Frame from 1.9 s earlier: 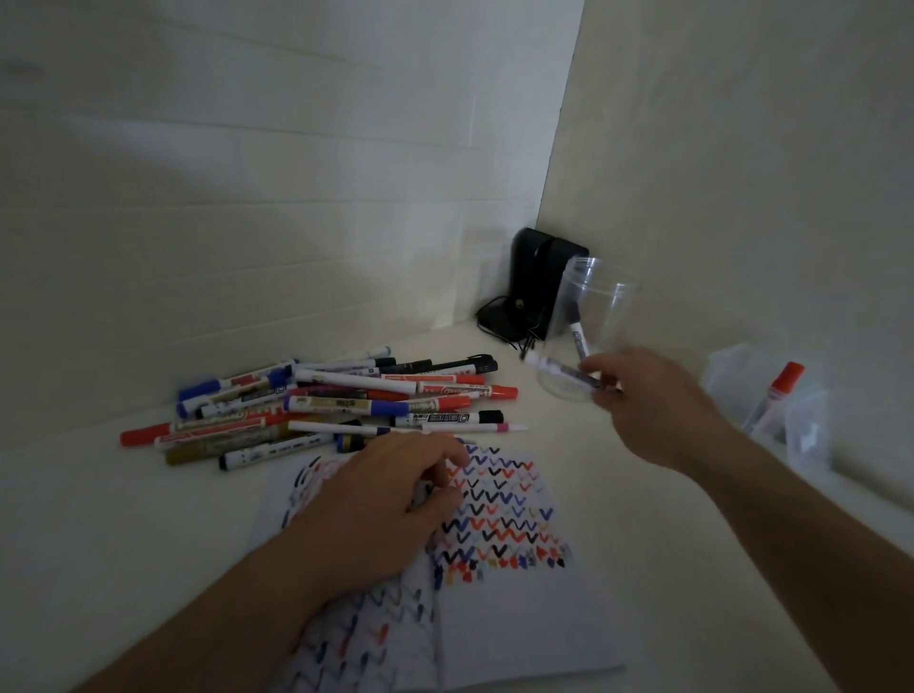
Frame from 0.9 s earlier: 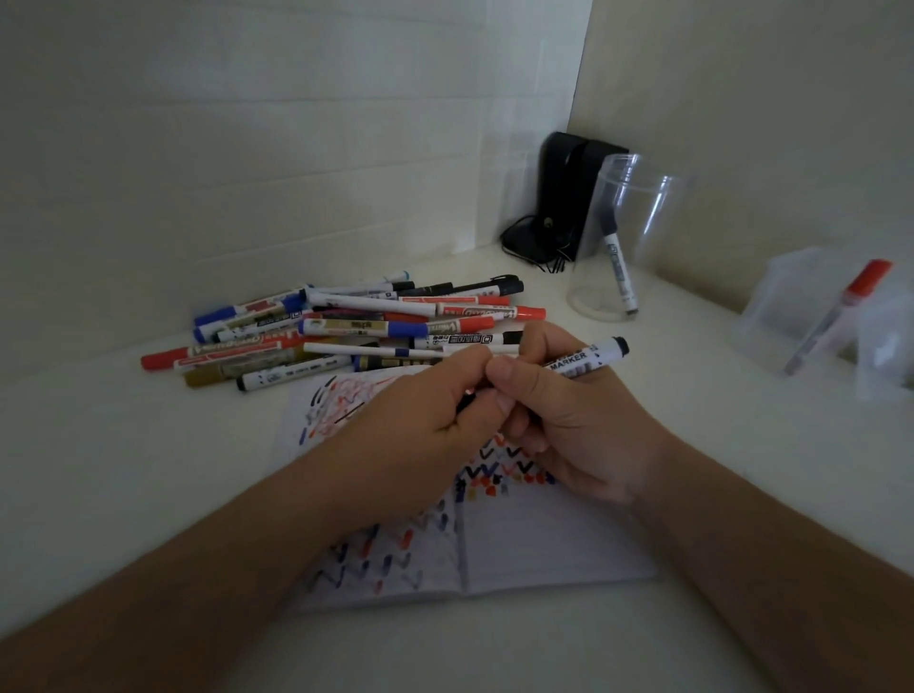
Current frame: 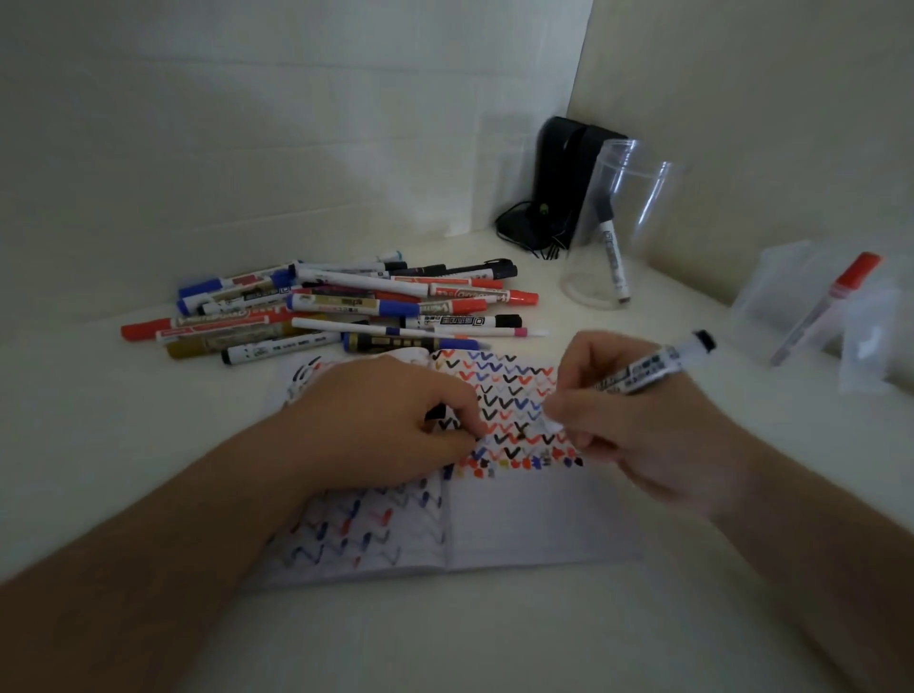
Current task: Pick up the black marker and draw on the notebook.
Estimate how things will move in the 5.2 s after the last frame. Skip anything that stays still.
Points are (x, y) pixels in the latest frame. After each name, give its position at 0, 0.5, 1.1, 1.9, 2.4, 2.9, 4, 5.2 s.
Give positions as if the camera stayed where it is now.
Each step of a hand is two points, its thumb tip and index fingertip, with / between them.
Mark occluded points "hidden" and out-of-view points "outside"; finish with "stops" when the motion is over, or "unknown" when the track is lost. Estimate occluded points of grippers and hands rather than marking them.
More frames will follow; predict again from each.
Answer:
white marker with black end: (628, 380) (593, 409) (587, 414) (602, 396) (588, 367) (542, 378) (674, 122) (607, 247)
black marker cap: (436, 413) (442, 413) (443, 412) (440, 408) (459, 367) (463, 379) hidden (610, 290)
left hand: (488, 433)/(492, 421) (494, 439)/(487, 426) (496, 439)/(488, 429) (489, 430)/(484, 413) (473, 374)/(496, 357) (484, 386)/(504, 355) (514, 362)/(526, 296) (430, 355)/(443, 323)
right hand: (540, 410)/(575, 406) (524, 432)/(553, 440) (521, 438)/(557, 446) (525, 421)/(561, 432) (624, 366)/(569, 351) (542, 370)/(549, 372) (668, 112)/(664, 116) (504, 323)/(499, 314)

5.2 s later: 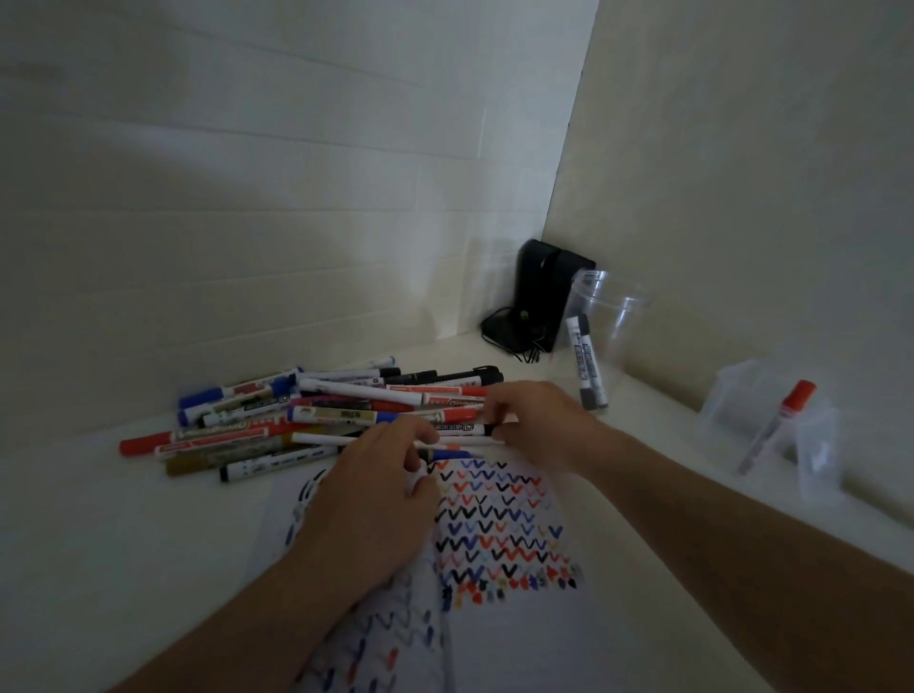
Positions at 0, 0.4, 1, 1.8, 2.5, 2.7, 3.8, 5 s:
white marker with black end: (454, 430) (474, 422) (530, 479) (541, 500) (620, 529) (610, 525) (591, 537) (572, 506)
black marker cap: hidden (526, 415) (468, 493) hidden hidden hidden hidden (468, 511)
left hand: (427, 473)/(440, 444) (424, 472)/(437, 447) (487, 486)/(484, 473) (522, 517)/(528, 497) (487, 606)/(495, 561) (502, 641)/(494, 564) (504, 642)/(492, 565) (474, 525)/(499, 498)
right hand: (493, 432)/(489, 426) (527, 419)/(496, 412) (498, 478)/(508, 474) (508, 476)/(483, 456) (542, 564)/(574, 561) (531, 550)/(571, 563) (523, 559)/(566, 571) (597, 513)/(557, 491)

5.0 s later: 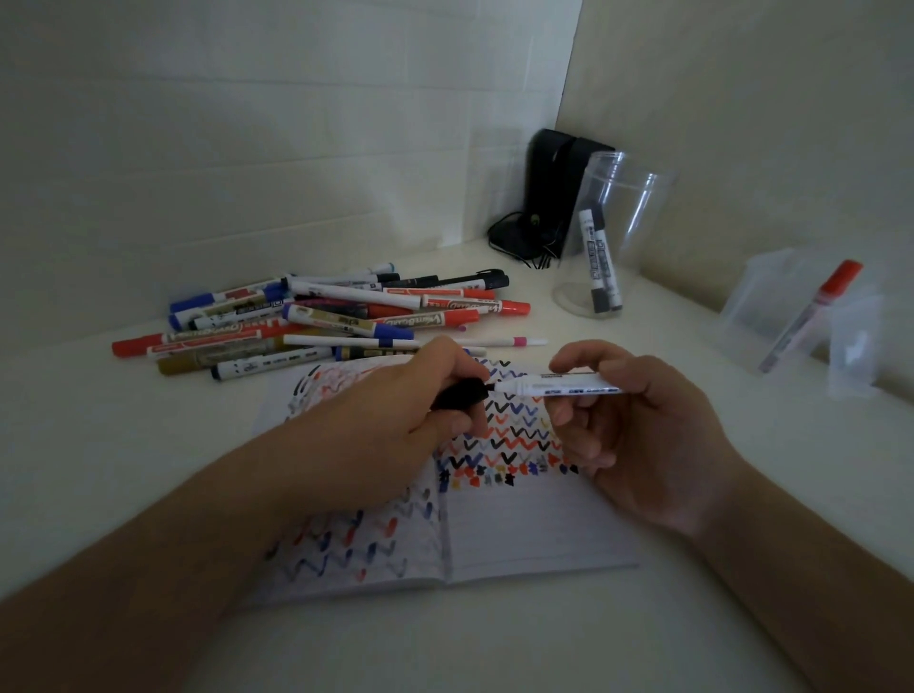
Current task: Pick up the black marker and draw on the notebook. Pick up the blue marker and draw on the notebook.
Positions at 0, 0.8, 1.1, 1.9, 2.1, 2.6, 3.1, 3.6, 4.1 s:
white marker with black end: (571, 384) (563, 392) (706, 140) (608, 259) stops
blue marker with black and gold barrel: (378, 353) (378, 353) (378, 353) (378, 353) (378, 353) (398, 351) (488, 363) (525, 304) (547, 372)
black marker cap: (460, 394) (492, 400) (608, 182) hidden hidden hidden hidden hidden hidden
blue marker cap: (449, 355) (449, 355) (449, 355) (449, 355) (449, 355) (466, 333) (484, 309) (504, 282) hidden
left hand: (468, 410)/(493, 382) (488, 396)/(522, 386) (507, 422)/(531, 359) (507, 425)/(527, 399) (498, 424)/(521, 397) (497, 428)/(516, 411) (482, 385)/(492, 335) (480, 400)/(495, 388) (496, 407)/(481, 405)
right hand: (597, 387)/(556, 373) (569, 376)/(566, 401) (704, 129)/(686, 152) (655, 153)/(635, 173) (547, 175)/(530, 178) (443, 360)/(419, 336) (529, 396)/(500, 370) (517, 332)/(537, 339) (481, 371)/(524, 386)

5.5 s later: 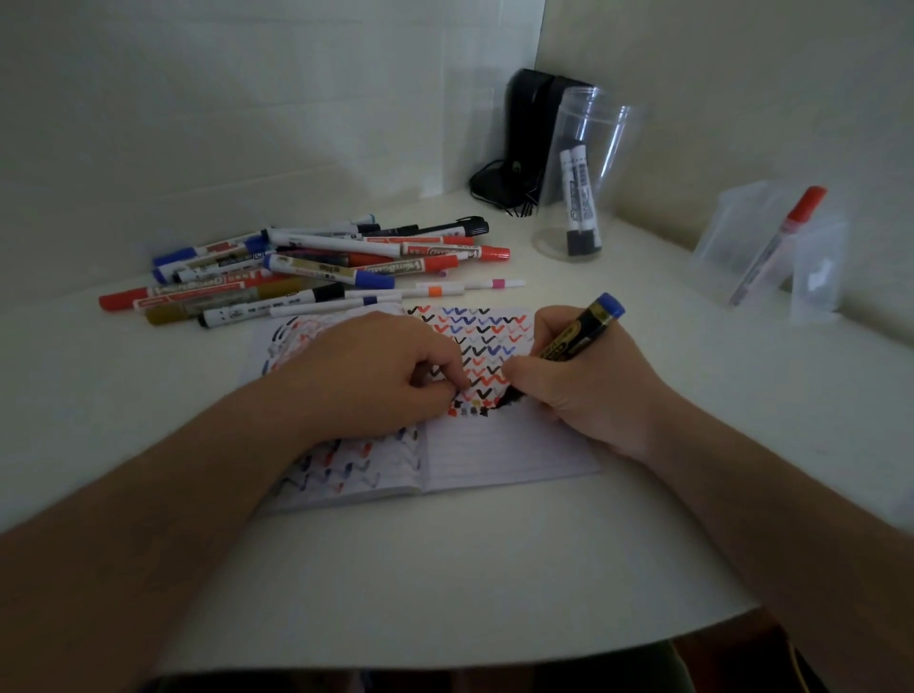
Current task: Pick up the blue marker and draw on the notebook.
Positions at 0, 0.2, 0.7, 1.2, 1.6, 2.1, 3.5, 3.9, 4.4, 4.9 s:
blue marker with black and gold barrel: (563, 347) (557, 352) (564, 346) (603, 308) (590, 300) (554, 317) (889, 124) (767, 232) (746, 237) (746, 237)
blue marker cap: hidden hidden hidden hidden (425, 318) (449, 345) (834, 174) (748, 267) (731, 278) (731, 278)
left hand: (455, 382)/(474, 383) (457, 381)/(473, 383) (456, 382)/(474, 384) (440, 368)/(472, 366) (432, 340)/(457, 292) (465, 362)/(472, 322) (479, 371)/(509, 345) (489, 382)/(505, 365) (486, 380)/(495, 352) (479, 372)/(490, 356)
right hand: (505, 364)/(554, 363) (498, 371)/(547, 370) (505, 364)/(551, 368) (542, 304)/(580, 320) (576, 291)/(564, 299) (554, 315)/(533, 317) (879, 125)/outside (802, 176)/(772, 179) (494, 242)/(488, 235) (395, 248)/(402, 244)

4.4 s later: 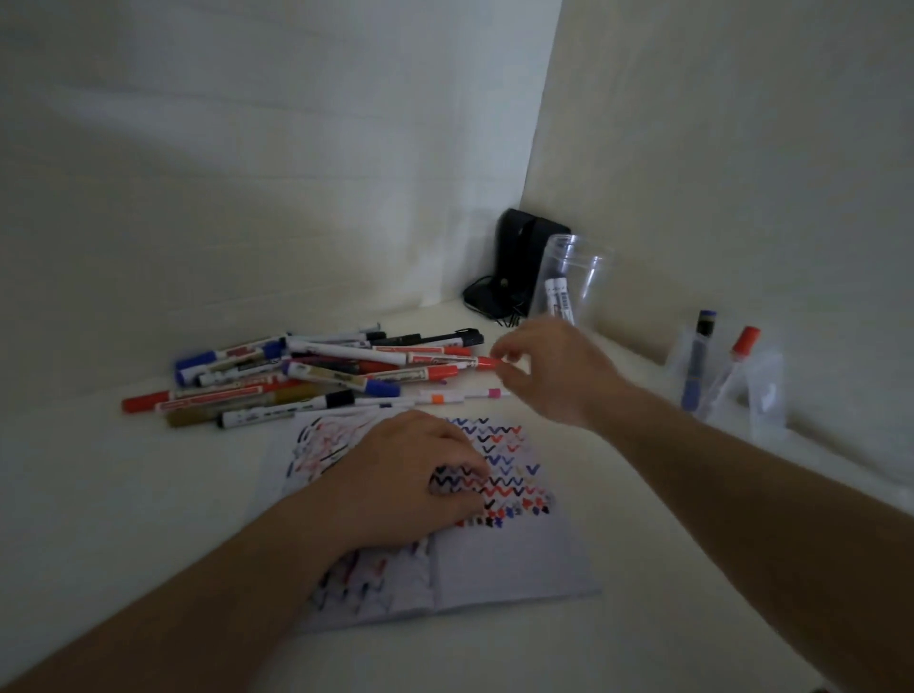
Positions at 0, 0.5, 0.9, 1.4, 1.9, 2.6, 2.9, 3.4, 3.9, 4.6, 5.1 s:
blue marker with white and gold barrel: (341, 379) (341, 379) (325, 378) (509, 390) (526, 431) (606, 431) (578, 457) (559, 456) (558, 461) (561, 462) (586, 438)
blue marker cap: (383, 387) (383, 387) (413, 402) (462, 425) (468, 448) (476, 481) hidden hidden hidden hidden (475, 466)
left hand: (491, 493)/(497, 464) (485, 486)/(493, 469) (487, 471)/(484, 431) (480, 440)/(449, 419) (500, 457)/(478, 453) (516, 574)/(494, 479) (530, 579)/(495, 493) (534, 570)/(495, 486) (534, 568)/(494, 489) (534, 570)/(494, 491) (486, 478)/(485, 460)
right hand: (494, 362)/(489, 354) (405, 361)/(409, 356) (346, 391)/(363, 377) (472, 405)/(490, 400) (472, 436)/(509, 444) (556, 445)/(560, 438) (510, 478)/(544, 477) (501, 459)/(544, 480) (510, 472)/(547, 483) (511, 475)/(552, 484) (537, 429)/(554, 440)

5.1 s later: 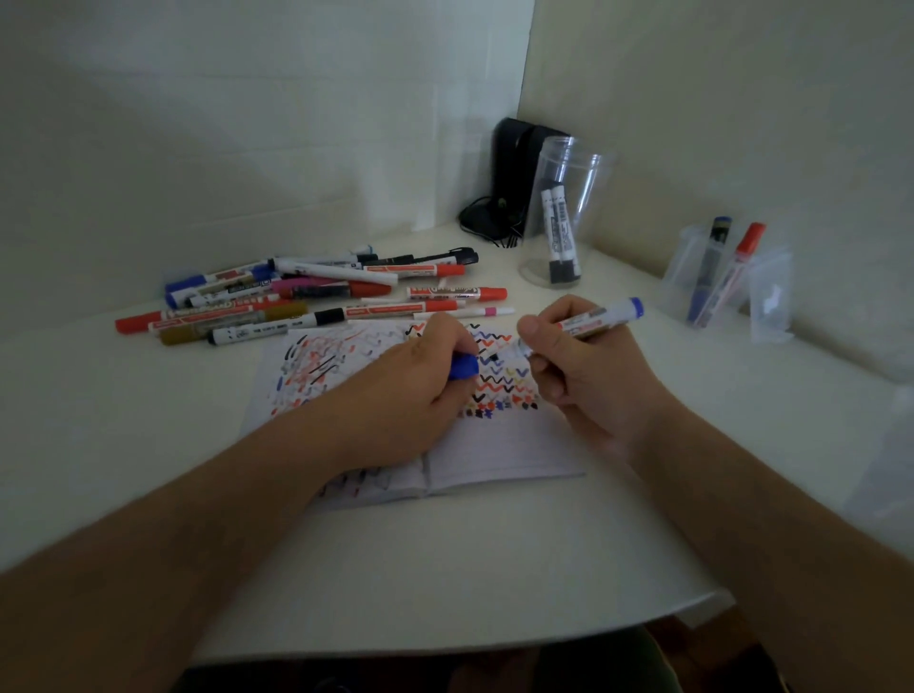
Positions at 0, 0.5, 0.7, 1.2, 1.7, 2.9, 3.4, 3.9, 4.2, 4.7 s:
blue marker with white and gold barrel: (571, 329) (529, 329) (529, 327) (519, 333) (514, 340) (868, 466) outside outside outside outside
blue marker cap: (463, 367) (463, 336) (459, 332) (454, 335) (453, 344) (812, 441) outside hidden hidden hidden
left hand: (473, 377)/(472, 360) (473, 343)/(487, 314) (474, 339)/(483, 301) (468, 344)/(479, 305) (473, 351)/(480, 330) (811, 440)/(823, 457) outside outside outside outside
right hand: (522, 323)/(540, 336) (546, 312)/(503, 323) (555, 315)/(542, 321) (539, 311)/(533, 336) (533, 315)/(553, 341) outside/(903, 495) outside outside outside outside

